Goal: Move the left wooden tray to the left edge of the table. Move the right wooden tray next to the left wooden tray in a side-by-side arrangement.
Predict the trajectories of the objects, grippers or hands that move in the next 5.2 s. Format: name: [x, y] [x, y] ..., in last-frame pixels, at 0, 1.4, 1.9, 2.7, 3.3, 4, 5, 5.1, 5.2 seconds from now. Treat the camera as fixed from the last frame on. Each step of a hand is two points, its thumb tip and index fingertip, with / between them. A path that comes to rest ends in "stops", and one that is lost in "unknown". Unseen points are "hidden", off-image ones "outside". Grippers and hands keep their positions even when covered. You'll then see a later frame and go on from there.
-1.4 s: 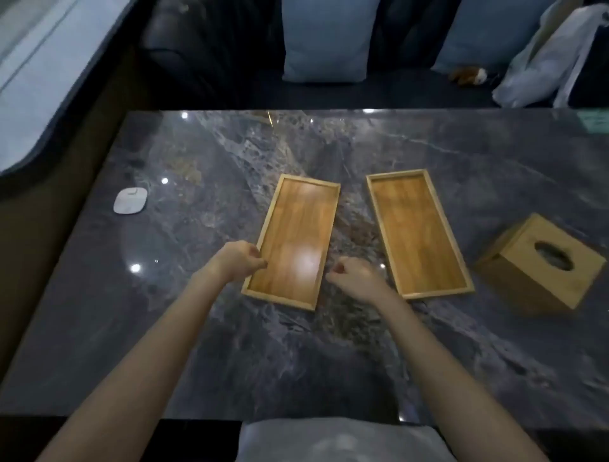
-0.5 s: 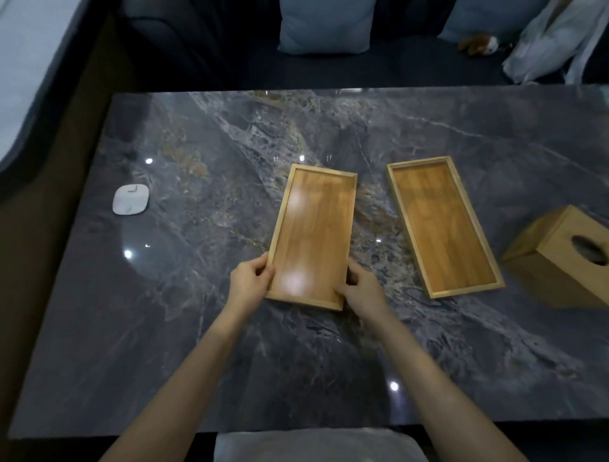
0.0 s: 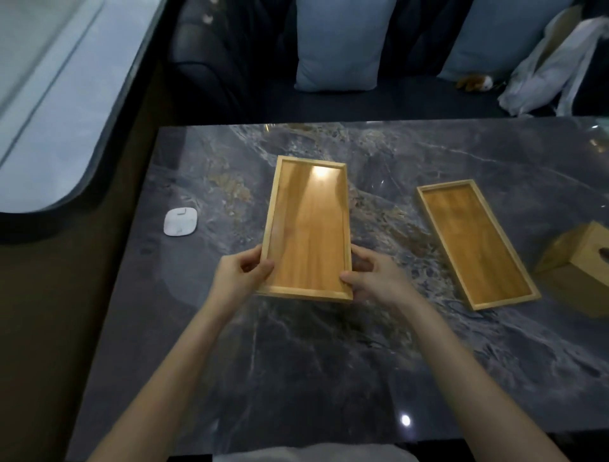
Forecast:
rectangular wooden tray: [308, 227] [163, 264] [159, 265] stops
rectangular wooden tray: [475, 243] [475, 243] [475, 243] [475, 243] [475, 243] [475, 243] [452, 245] stops
left hand: [271, 262]/[273, 238] [125, 305]/[124, 292] [111, 308]/[112, 293] [115, 305]/[117, 288] [110, 309]/[111, 290] [202, 249]/[196, 255] [463, 258]/[441, 256] stops
right hand: [341, 275]/[343, 243] [187, 303]/[185, 280] [181, 305]/[185, 278] [184, 296]/[194, 257] [180, 302]/[193, 262] [280, 288]/[286, 297] [541, 292]/[542, 295] [536, 292]/[535, 294] [532, 289]/[531, 292]

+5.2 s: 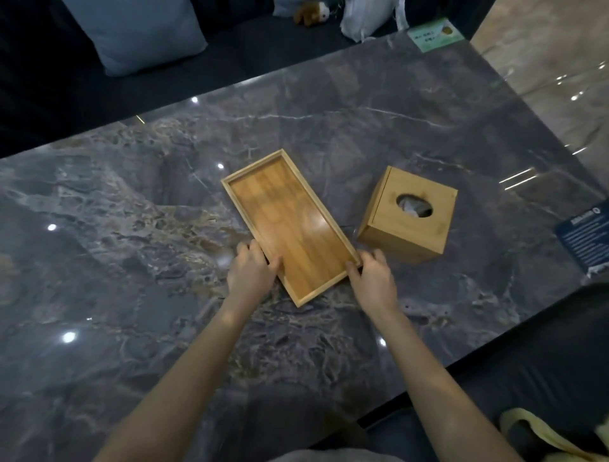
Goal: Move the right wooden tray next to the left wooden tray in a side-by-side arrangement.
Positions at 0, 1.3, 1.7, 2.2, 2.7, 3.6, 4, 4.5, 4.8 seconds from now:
rectangular wooden tray: [290, 226] [112, 315] outside outside outside outside outside outside outside
left hand: [279, 255]/[259, 252] [189, 303]/[173, 268] [63, 368]/[51, 329] outside outside outside outside outside outside
right hand: [350, 260]/[357, 259] [272, 286]/[275, 275] [160, 342]/[164, 332] [82, 382]/[93, 372] [72, 388]/[63, 388] [63, 382]/[71, 375] [63, 388]/[70, 378] [66, 390]/[81, 375] [56, 389]/[73, 370]

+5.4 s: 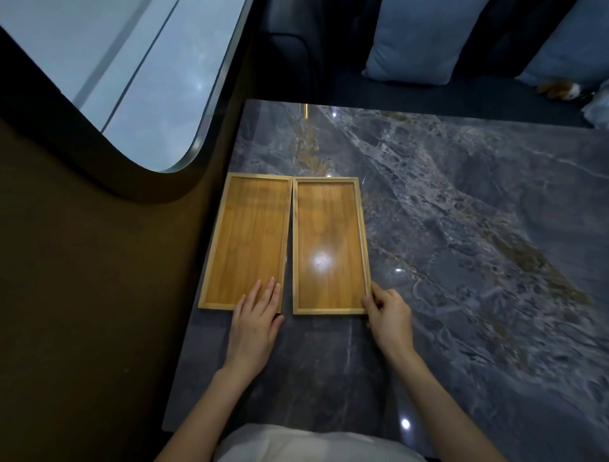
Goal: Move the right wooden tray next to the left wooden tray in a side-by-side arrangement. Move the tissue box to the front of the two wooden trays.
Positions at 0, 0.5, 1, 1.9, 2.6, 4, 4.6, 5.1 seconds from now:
wooden tissue box: outside outside outside outside outside outside outside [578, 218]
left hand: [280, 324]/[276, 288] [282, 313]/[275, 281] [280, 316]/[279, 288] [277, 325]/[284, 293] [321, 296]/[306, 285] outside outside [596, 220]/[579, 202]
right hand: [366, 295]/[367, 281] [361, 300]/[365, 283] [356, 300]/[361, 283] [356, 299]/[358, 286] [406, 318]/[399, 319] outside outside outside

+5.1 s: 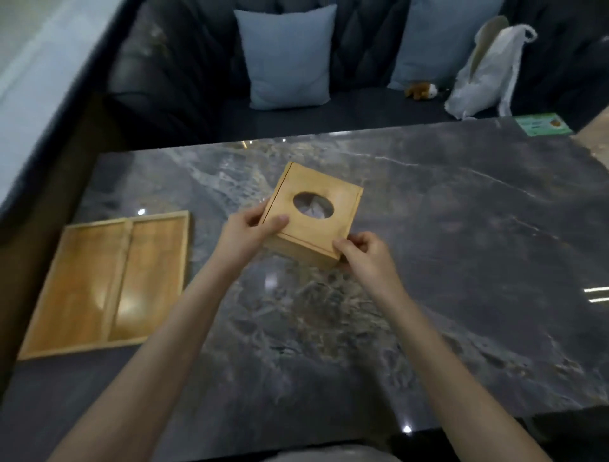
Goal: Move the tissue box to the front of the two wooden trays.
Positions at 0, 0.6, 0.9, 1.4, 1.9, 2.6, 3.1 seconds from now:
wooden tissue box: [310, 213] outside outside outside outside outside outside
left hand: [286, 216]/[286, 203] [28, 361]/[36, 340] outside outside outside outside outside
right hand: [331, 237]/[338, 241] [77, 368]/[103, 360] [8, 425]/[41, 418] [8, 438]/[22, 436] [24, 426]/[30, 429] [9, 374]/[14, 363] [3, 368]/[9, 359]

